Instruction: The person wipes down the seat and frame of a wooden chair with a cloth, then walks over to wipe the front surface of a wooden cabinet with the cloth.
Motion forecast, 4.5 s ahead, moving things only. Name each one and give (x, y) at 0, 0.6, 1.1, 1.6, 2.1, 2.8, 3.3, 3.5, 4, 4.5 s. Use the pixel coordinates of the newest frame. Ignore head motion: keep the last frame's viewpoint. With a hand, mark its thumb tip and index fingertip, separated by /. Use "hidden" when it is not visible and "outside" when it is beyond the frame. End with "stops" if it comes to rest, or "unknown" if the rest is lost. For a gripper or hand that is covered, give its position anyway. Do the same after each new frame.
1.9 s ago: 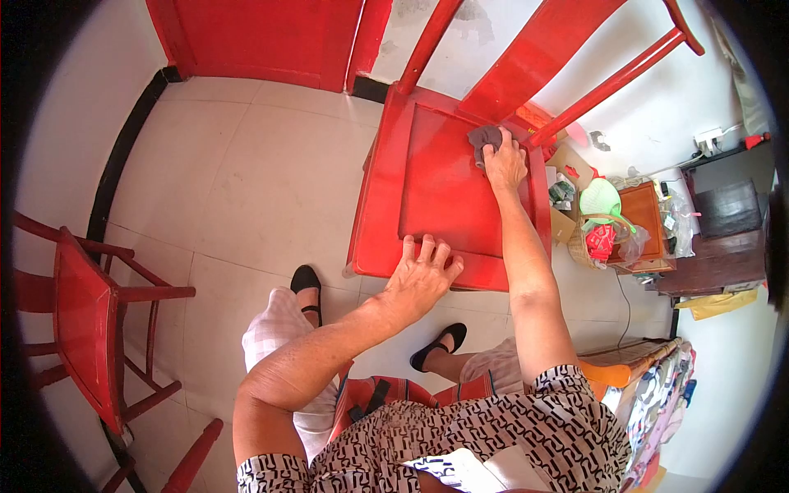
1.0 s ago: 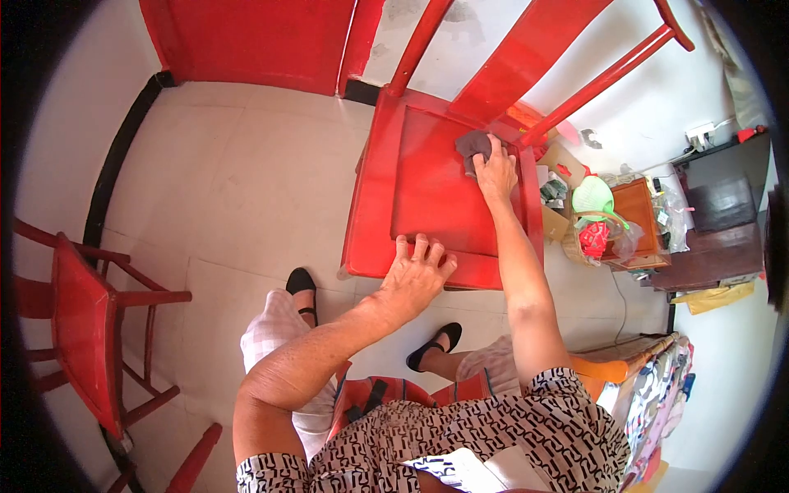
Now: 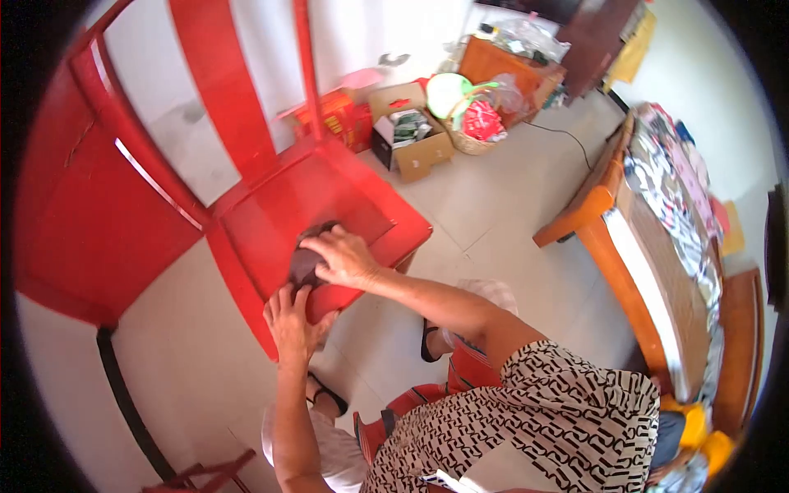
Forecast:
dark brown cleaning cloth: (311, 256) (310, 259) (312, 258) (310, 256) (318, 248) (361, 266) (623, 309) (630, 304) (588, 249) (601, 202)
left hand: (337, 312)/(307, 287) (299, 295)/(288, 290) (301, 295)/(291, 291) (297, 297)/(290, 293) (300, 299)/(291, 301) (324, 301)/(317, 301) (404, 314)/(397, 309) (461, 271)/(454, 269) (483, 209)/(478, 210) (442, 124)/(438, 129)
right hand: (320, 266)/(307, 242) (317, 267)/(306, 243) (317, 268)/(307, 242) (313, 274)/(302, 243) (316, 274)/(305, 254) (372, 264)/(363, 253) (628, 302)/(625, 304) (636, 300)/(633, 304) (598, 252)/(592, 258) (610, 203)/(607, 211)

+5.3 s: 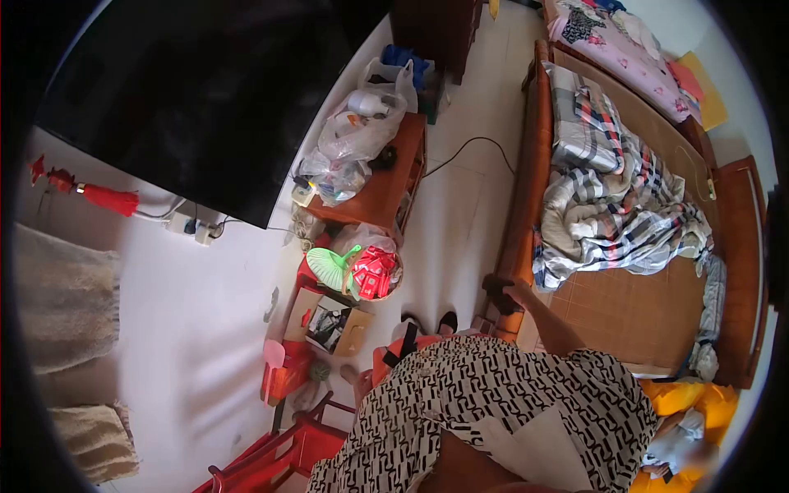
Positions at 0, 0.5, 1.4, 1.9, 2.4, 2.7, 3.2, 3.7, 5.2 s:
dark brown cleaning cloth: (498, 292) (460, 246) (416, 121) (413, 138) (390, 197) (370, 205) (425, 216) (481, 183) (548, 27)
left hand: (375, 372)/(375, 371) (354, 340)/(357, 340) (401, 288)/(403, 294) (399, 301)/(397, 306) (387, 321)/(389, 324) (386, 329)/(387, 330) (391, 310)/(386, 310) (417, 218)/(413, 221) outside
right hand: (503, 289)/(504, 284) (465, 239)/(462, 238) (412, 128)/(409, 120) (416, 150)/(414, 137) (389, 212)/(386, 200) (363, 221)/(355, 216) (425, 225)/(422, 226) (492, 184)/(489, 187) (551, 26)/(545, 26)

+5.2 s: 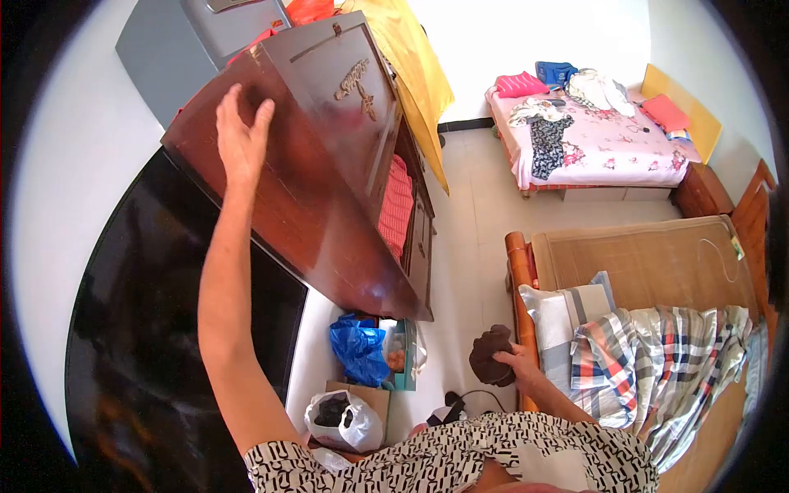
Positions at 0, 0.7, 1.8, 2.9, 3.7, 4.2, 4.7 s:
dark brown cleaning cloth: (492, 356) (431, 222) (331, 45) (403, 97) (377, 66) (359, 79) (343, 112)
left hand: (270, 102)/(238, 86) (277, 43)/(270, 35) (268, 45)/(257, 43) (252, 50)/(229, 44) (255, 50)/(234, 46) (260, 61)/(238, 56) (264, 78)/(247, 74)
right hand: (496, 355)/(488, 348) (433, 223)/(426, 217) (321, 46)/(329, 52) (390, 90)/(393, 85) (369, 69)/(367, 62) (352, 82)/(351, 66) (337, 114)/(331, 105)

